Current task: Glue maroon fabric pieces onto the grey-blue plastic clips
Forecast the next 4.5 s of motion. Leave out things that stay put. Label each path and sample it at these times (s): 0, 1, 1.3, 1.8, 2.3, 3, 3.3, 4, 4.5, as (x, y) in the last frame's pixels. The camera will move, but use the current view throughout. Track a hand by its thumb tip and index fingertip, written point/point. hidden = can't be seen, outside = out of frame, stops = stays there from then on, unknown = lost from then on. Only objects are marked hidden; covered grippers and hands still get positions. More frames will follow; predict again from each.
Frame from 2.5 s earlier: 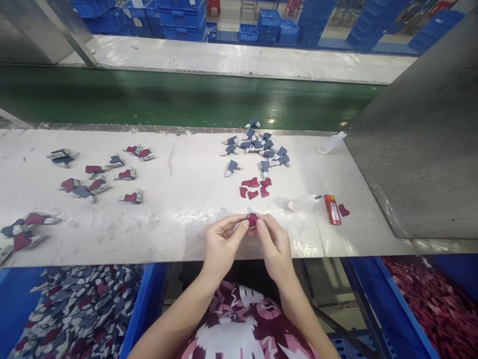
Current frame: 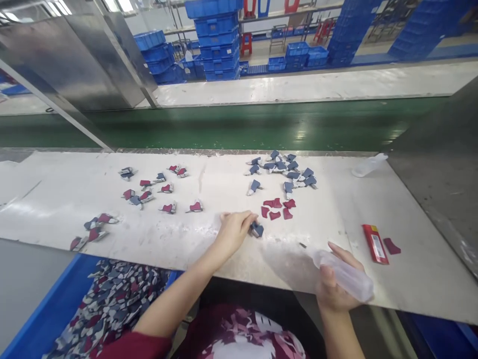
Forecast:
translucent glue bottle: (342, 274) (296, 249) (301, 252) (299, 256) (290, 251) (328, 250) (335, 232) (331, 230) (331, 230)
grey-blue plastic clip: (255, 229) (261, 235) (260, 235) (259, 236) (257, 235) (259, 235) (254, 231) (238, 224) (239, 223)
maroon fabric piece: (274, 215) (274, 215) (274, 215) (274, 215) (274, 215) (274, 215) (274, 215) (277, 214) (290, 211)
left hand: (253, 214)/(257, 226) (255, 240)/(258, 237) (257, 241)/(257, 239) (257, 241)/(258, 237) (258, 241)/(258, 237) (258, 239)/(258, 236) (252, 235)/(253, 231) (238, 229)/(238, 223) (239, 229)/(239, 223)
right hand: (318, 259)/(323, 245) (285, 240)/(286, 238) (289, 242)/(290, 240) (288, 246)/(287, 247) (278, 242)/(280, 240) (318, 241)/(321, 240) (326, 231)/(358, 231) (278, 216)/(274, 215) (288, 213)/(288, 209)

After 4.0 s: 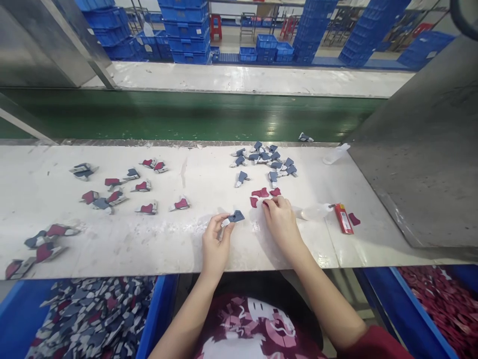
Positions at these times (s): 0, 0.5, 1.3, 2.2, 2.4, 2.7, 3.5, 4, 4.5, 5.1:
grey-blue plastic clip: (235, 216) (237, 216) (246, 218) (254, 218) (257, 217) (260, 220) (273, 225) (270, 225) (270, 228) (263, 225)
maroon fabric piece: (265, 203) (277, 199) (252, 216) (256, 220) (259, 220) (262, 222) (275, 229) (274, 229) (273, 229) (264, 224)
left hand: (232, 222)/(230, 216) (233, 222)/(231, 216) (246, 226)/(241, 219) (253, 229)/(249, 221) (254, 227)/(251, 225) (257, 232)/(254, 230) (268, 233)/(265, 233) (267, 234)/(245, 236) (265, 233)/(238, 237) (260, 230)/(242, 229)
right hand: (267, 205)/(262, 204) (276, 201)/(275, 198) (258, 214)/(256, 213) (262, 218)/(260, 216) (265, 222)/(261, 217) (266, 223)/(265, 218) (279, 223)/(263, 215) (272, 228)/(263, 215) (264, 233)/(261, 214) (278, 215)/(257, 214)

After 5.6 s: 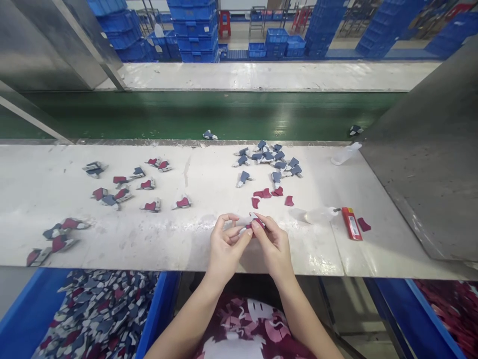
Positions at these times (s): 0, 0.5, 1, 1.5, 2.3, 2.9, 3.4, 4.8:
translucent glue bottle: (320, 216) (320, 216) (320, 216) (331, 210) (336, 231) (336, 237) (294, 236) (303, 239)
grey-blue plastic clip: (253, 223) (219, 202) (179, 179) stops
maroon fabric piece: (255, 223) (220, 202) (178, 179) stops
grey-blue plastic clip: (210, 135) (210, 135) (193, 134) (260, 112) (276, 135) (291, 154) stops
grey-blue plastic clip: (356, 131) (356, 131) (356, 131) (356, 131) (343, 109) (253, 221) (257, 224) (258, 225)
left hand: (254, 229)/(239, 222) (217, 204)/(220, 197) (187, 143)/(191, 135) (267, 119)/(260, 119) (332, 119)/(327, 114) (249, 223)/(250, 218) (253, 228)/(254, 225) (255, 229)/(255, 226)
right hand: (254, 222)/(249, 217) (238, 217)/(235, 203) (315, 222)/(317, 214) (312, 217)/(314, 202) (321, 220)/(333, 215) (322, 229)/(324, 225) (284, 230)/(287, 225) (292, 232)/(291, 229)

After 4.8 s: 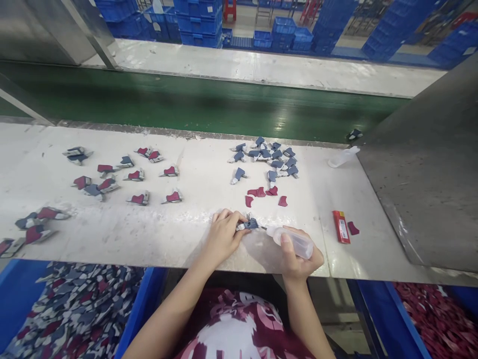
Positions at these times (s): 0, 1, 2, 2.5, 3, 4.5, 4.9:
translucent glue bottle: (294, 241) (279, 236) (311, 212) stops
grey-blue plastic clip: (249, 224) (248, 224) (236, 213) (226, 209) (231, 214) (251, 224) (258, 231)
maroon fabric piece: (249, 200) (249, 200) (249, 200) (249, 196) (244, 214) (251, 221) (253, 230)
left hand: (246, 228)/(246, 224) (244, 227)/(247, 224) (237, 217)/(234, 213) (229, 213)/(225, 210) (235, 219)/(231, 211) (248, 229)/(244, 222) (250, 239)/(250, 231)
right hand: (283, 233)/(283, 231) (273, 229)/(270, 230) (300, 216)/(323, 214) (247, 199)/(244, 201) (245, 213)/(245, 212) (254, 222)/(255, 217) (257, 229)/(251, 224)

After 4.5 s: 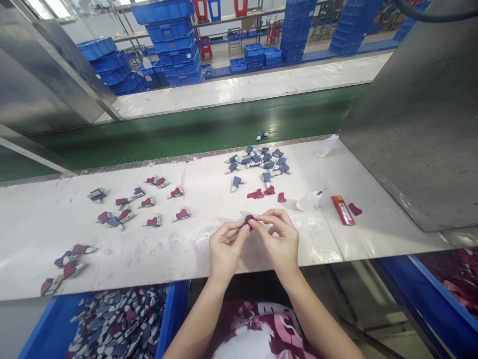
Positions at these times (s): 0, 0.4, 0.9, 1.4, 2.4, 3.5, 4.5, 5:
grey-blue plastic clip: (249, 219) (255, 223) (257, 224) (257, 225) (251, 231) (251, 233) (150, 189) (148, 189)
maroon fabric piece: (252, 219) (255, 226) hidden hidden (251, 231) (250, 230) hidden hidden
grey-blue plastic clip: (262, 136) (262, 136) (262, 136) (262, 136) (262, 136) (262, 136) (262, 136) (204, 123)
left hand: (250, 227)/(247, 222) (253, 235)/(253, 228) (253, 238)/(254, 231) (253, 238)/(252, 231) (256, 238)/(253, 228) (253, 235)/(256, 228) (167, 169)/(165, 171) (201, 141)/(196, 139)
right hand: (254, 219)/(255, 215) (256, 224)/(251, 221) (256, 227)/(250, 222) (256, 230)/(248, 220) (252, 223)/(249, 222) (253, 235)/(254, 233) (309, 210)/(313, 202) (294, 208)/(291, 196)

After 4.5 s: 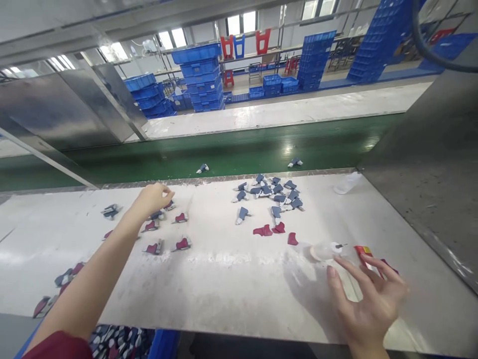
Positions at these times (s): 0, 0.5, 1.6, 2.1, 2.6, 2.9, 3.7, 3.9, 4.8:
translucent glue bottle: (326, 251) (326, 251) (339, 276) (323, 297) (301, 290) (305, 290) (298, 295) (294, 296) (292, 291)
grey-blue plastic clip: (202, 169) (210, 160) hidden hidden hidden hidden hidden hidden hidden
grey-blue plastic clip: (295, 163) (295, 163) (269, 197) (260, 277) stops
left hand: (177, 194)/(175, 195) (213, 165)/(209, 163) (268, 202)/(266, 207) (260, 280)/(262, 269) (263, 281)/(260, 276) stops
right hand: (326, 265)/(332, 257) (308, 257)/(305, 242) (320, 269)/(333, 262) (301, 286)/(307, 276) (282, 278)/(285, 272) (286, 276)/(289, 272) (283, 282)/(283, 280) (279, 282)/(279, 279) (277, 280)/(279, 275)

